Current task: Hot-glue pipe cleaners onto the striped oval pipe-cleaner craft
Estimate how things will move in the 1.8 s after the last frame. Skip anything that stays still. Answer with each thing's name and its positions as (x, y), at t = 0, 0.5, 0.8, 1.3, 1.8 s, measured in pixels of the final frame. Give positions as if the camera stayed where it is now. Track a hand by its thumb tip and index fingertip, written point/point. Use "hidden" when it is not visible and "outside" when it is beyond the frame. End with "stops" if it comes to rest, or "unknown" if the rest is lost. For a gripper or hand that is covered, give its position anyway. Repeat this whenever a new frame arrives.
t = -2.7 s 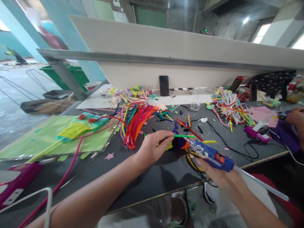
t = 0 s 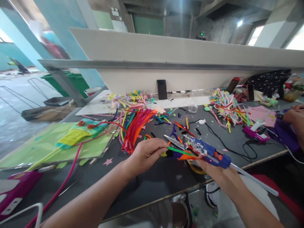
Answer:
blue hot glue gun: (211, 154) (206, 146) (207, 147) (207, 150) (188, 139)
striped oval pipe-cleaner craft with green trim: (175, 153) (176, 153) (176, 154) (175, 153) (169, 154)
right hand: (198, 158)/(199, 155) (193, 154)/(195, 154) (194, 157)/(196, 157) (195, 156)/(197, 158) (179, 147)/(176, 145)

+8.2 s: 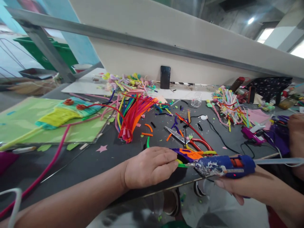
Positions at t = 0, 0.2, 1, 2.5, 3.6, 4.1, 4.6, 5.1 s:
blue hot glue gun: hidden (225, 162) (225, 157) (201, 170) (198, 170) (207, 172) (204, 170) (199, 169)
striped oval pipe-cleaner craft with green trim: (181, 156) (181, 155) (183, 156) (180, 145) (179, 144) (180, 146) stops
left hand: (174, 169)/(177, 168) (174, 169)/(177, 169) (172, 167)/(178, 167) (172, 142)/(175, 141) (171, 142)/(173, 140) (171, 143)/(173, 141) stops

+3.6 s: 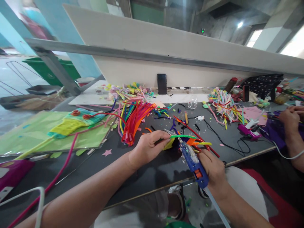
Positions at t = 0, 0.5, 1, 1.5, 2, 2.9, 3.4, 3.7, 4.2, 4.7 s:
blue hot glue gun: (194, 164) (203, 165) (200, 164) (195, 163) (188, 163) (198, 171) (199, 172) (202, 166) (190, 164) (216, 124)
left hand: (168, 141)/(170, 139) (168, 141)/(170, 140) (168, 142)/(170, 140) (167, 143)/(170, 140) (167, 142)/(170, 139) (169, 142)/(171, 141) (168, 141)/(170, 140) (167, 141)/(169, 140) (167, 139)/(169, 139) (175, 125)/(172, 126)
right hand: (197, 159)/(195, 163) (204, 163)/(202, 166) (201, 162)/(199, 163) (198, 160)/(196, 164) (190, 160)/(189, 164) (199, 167)/(198, 169) (199, 168)/(197, 168) (202, 164)/(200, 165) (193, 161)/(189, 163) (204, 127)/(204, 130)

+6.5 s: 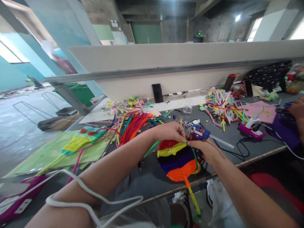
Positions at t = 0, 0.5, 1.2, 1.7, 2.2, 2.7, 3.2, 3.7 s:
blue hot glue gun: (198, 132) (199, 132) (205, 139) (213, 150) (235, 163) (228, 170) (221, 179) (228, 186)
striped oval pipe-cleaner craft with green trim: (176, 159) (176, 158) (142, 132) (145, 153) (160, 169) (157, 169) (147, 169) (152, 174)
left hand: (186, 142)/(184, 141) (181, 141)/(181, 138) (145, 114)/(148, 115) (151, 131)/(156, 128) (163, 145)/(167, 140) (160, 150)/(162, 149) (151, 151)/(154, 150) (157, 155)/(160, 152)
right hand: (188, 143)/(190, 140) (190, 134)/(190, 135) (194, 138)/(193, 138) (196, 151)/(199, 151) (213, 159)/(217, 159) (207, 162)/(210, 163) (202, 178)/(204, 181) (204, 180)/(207, 185)

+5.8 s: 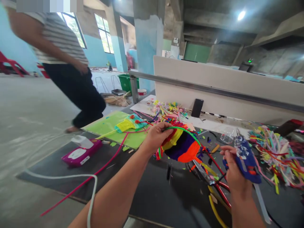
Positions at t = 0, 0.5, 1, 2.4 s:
blue hot glue gun: (245, 161) (217, 156) (222, 155) (212, 164)
left hand: (174, 131)/(173, 129) (174, 129)/(171, 128) (177, 132)/(177, 130) (182, 137)/(181, 141)
right hand: (224, 151)/(225, 152) (207, 158)/(210, 152) (211, 154)/(214, 152) (203, 161)/(202, 163)

